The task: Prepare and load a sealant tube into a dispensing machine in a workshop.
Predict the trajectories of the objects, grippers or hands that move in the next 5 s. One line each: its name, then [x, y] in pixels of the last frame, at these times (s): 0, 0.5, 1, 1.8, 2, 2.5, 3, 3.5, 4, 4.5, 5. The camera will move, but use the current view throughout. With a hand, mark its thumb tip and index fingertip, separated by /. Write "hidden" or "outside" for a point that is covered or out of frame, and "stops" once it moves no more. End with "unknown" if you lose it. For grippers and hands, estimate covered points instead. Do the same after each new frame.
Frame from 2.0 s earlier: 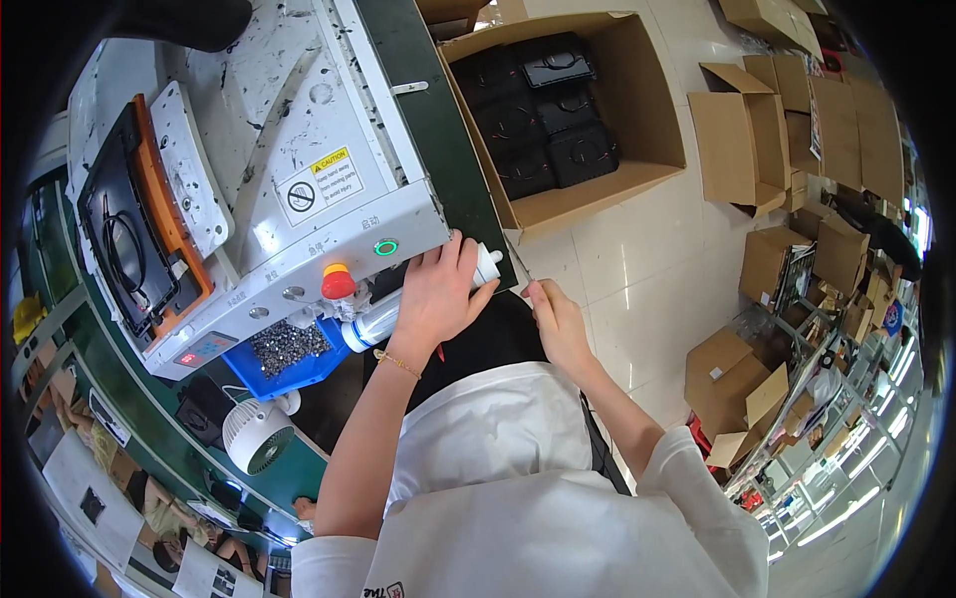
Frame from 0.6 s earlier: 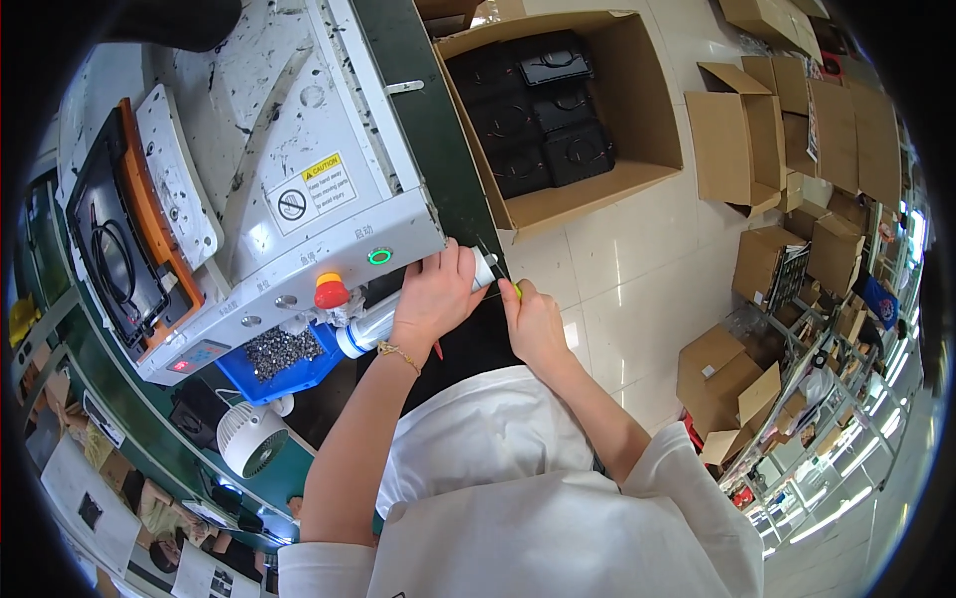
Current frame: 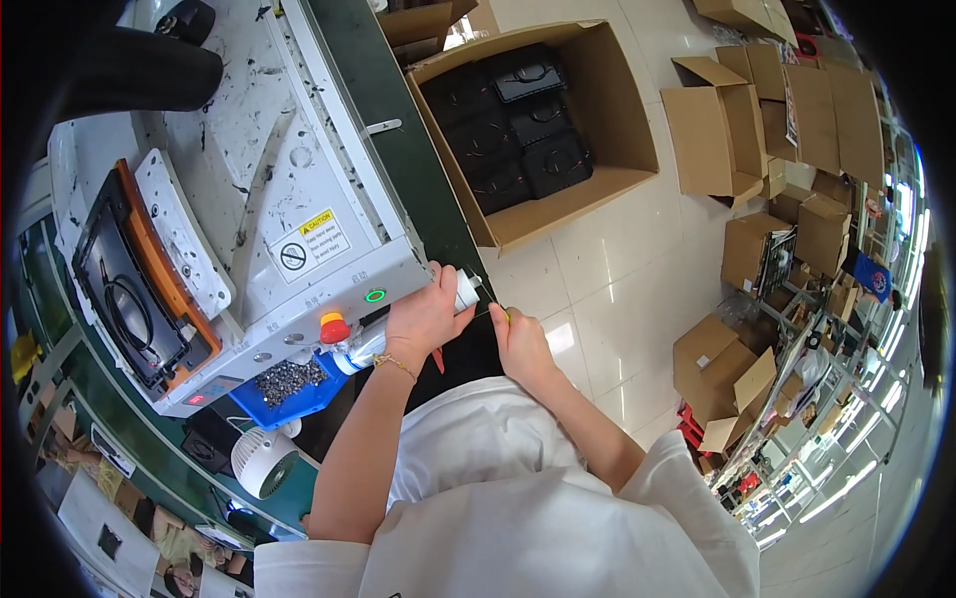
thin yellow-handled blade tool: [496, 303] [492, 296] [486, 278] [484, 281] [498, 295] [498, 303] [515, 277] [494, 292] [494, 296] [495, 298] [484, 283]
right hand: [490, 301]/[501, 321] [491, 297]/[502, 322] [493, 280]/[495, 323] [491, 287]/[496, 318] [498, 296]/[500, 326] [497, 299]/[505, 333] [524, 282]/[524, 317] [499, 291]/[501, 324] [499, 299]/[500, 330] [494, 297]/[500, 325] [488, 291]/[498, 316]

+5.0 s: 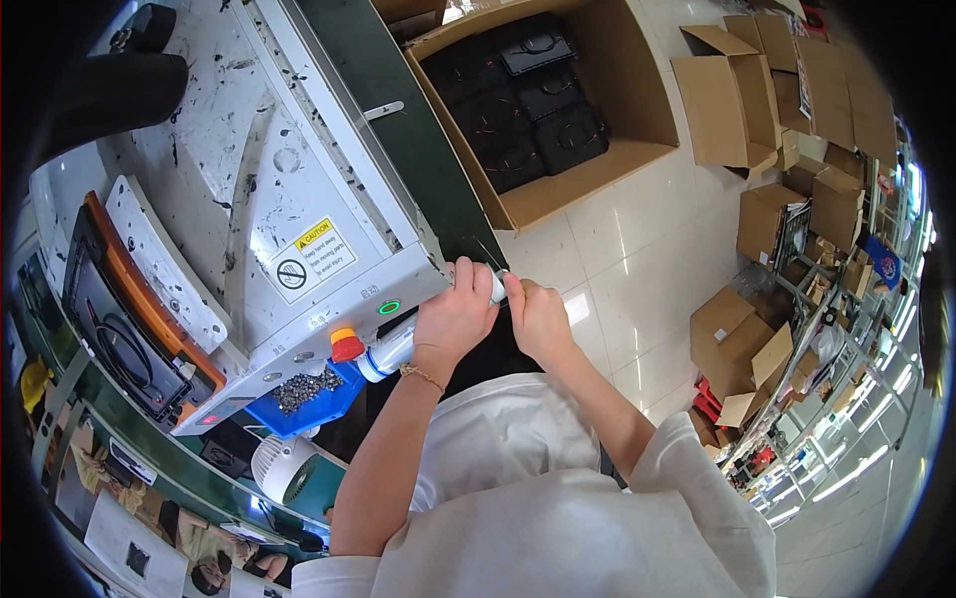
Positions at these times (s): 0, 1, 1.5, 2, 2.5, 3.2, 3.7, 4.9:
thin yellow-handled blade tool: [505, 272] [503, 267] [526, 294] [504, 262] [528, 285] [516, 274] [515, 279] [507, 275]

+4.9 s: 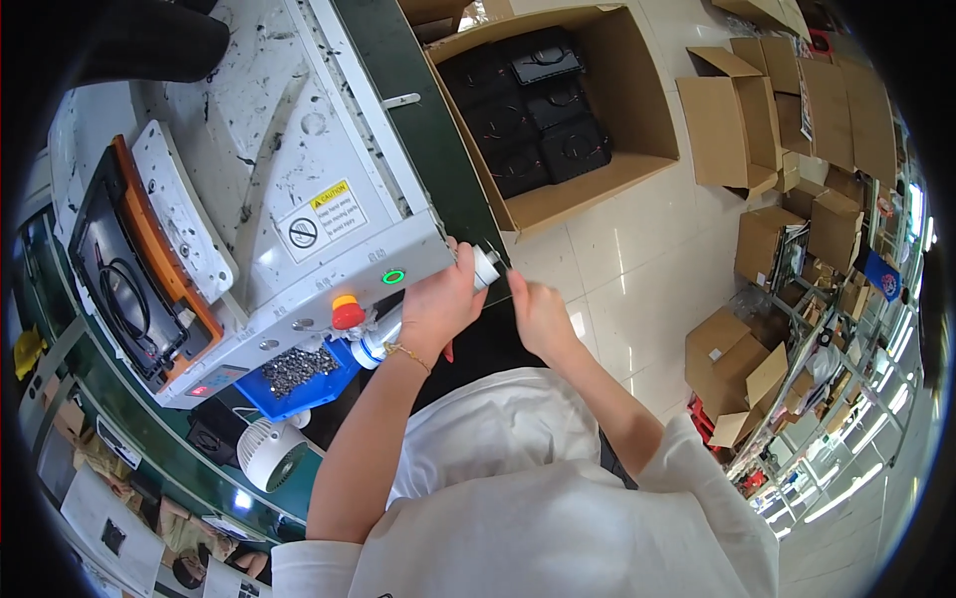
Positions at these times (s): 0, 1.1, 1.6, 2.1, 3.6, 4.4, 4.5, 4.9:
thin yellow-handled blade tool: [508, 271] [522, 285] [499, 254] [517, 275] [503, 270] [518, 293] [508, 273] [503, 264]

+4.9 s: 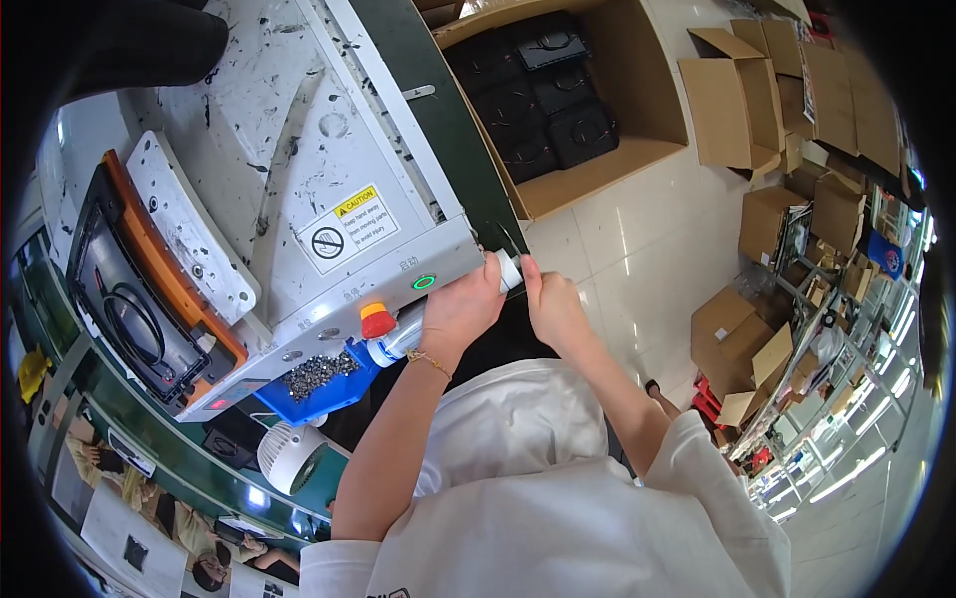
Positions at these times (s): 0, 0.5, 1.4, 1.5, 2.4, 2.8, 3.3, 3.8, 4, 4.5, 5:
thin yellow-handled blade tool: [521, 257] [535, 280] [531, 263] [529, 263] [529, 266] [529, 265] [528, 261] [529, 263] [528, 264] [515, 251] [525, 276]
right hand: [530, 267]/[538, 303] [535, 282]/[540, 314] [533, 262]/[530, 295] [532, 262]/[530, 297] [530, 266]/[530, 298] [530, 267]/[530, 298] [530, 262]/[528, 292] [531, 263]/[530, 296] [529, 264]/[529, 297] [519, 256]/[522, 288] [523, 273]/[531, 304]

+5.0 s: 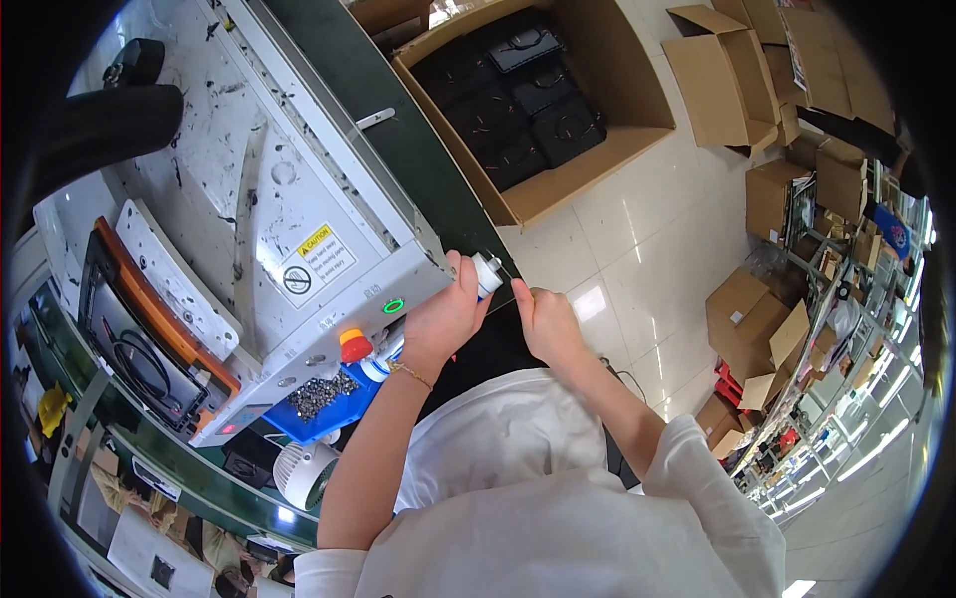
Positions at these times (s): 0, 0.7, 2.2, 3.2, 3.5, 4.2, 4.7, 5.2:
thin yellow-handled blade tool: [512, 280] [510, 266] [526, 271] [515, 260] [516, 263] [509, 261] [512, 272] [502, 258]

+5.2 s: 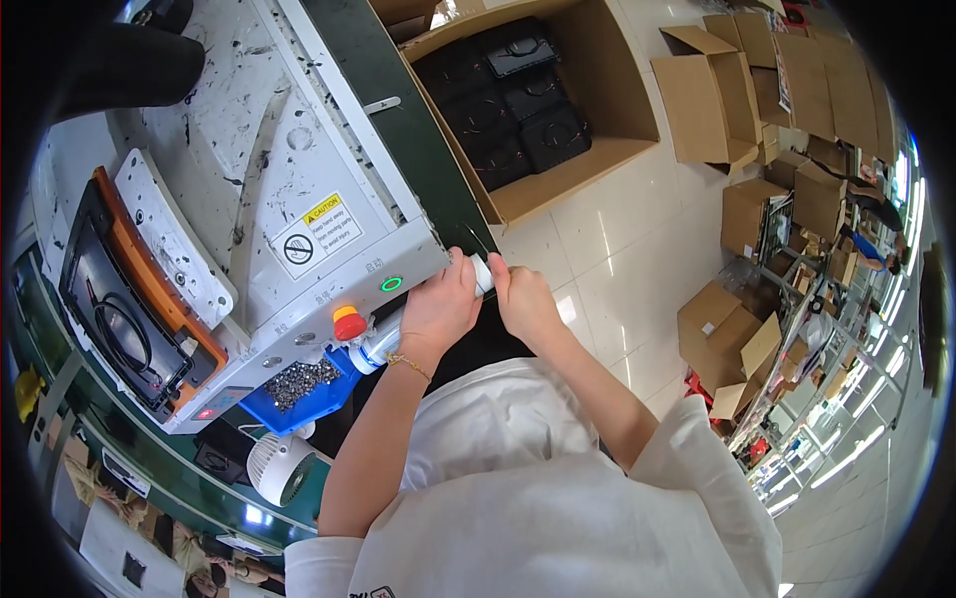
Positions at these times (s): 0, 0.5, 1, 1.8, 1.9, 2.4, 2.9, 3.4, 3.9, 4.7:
thin yellow-handled blade tool: [488, 254] [506, 279] [492, 262] [480, 257] [482, 257] [498, 277] [497, 281] [499, 294] [494, 288] [503, 300]
right hand: [499, 260]/[510, 295] [502, 274]/[512, 305] [497, 262]/[509, 298] [489, 261]/[499, 298] [491, 264]/[499, 302] [505, 283]/[501, 318] [501, 292]/[494, 325] [502, 294]/[494, 324] [503, 286]/[493, 317] [508, 302]/[501, 336]

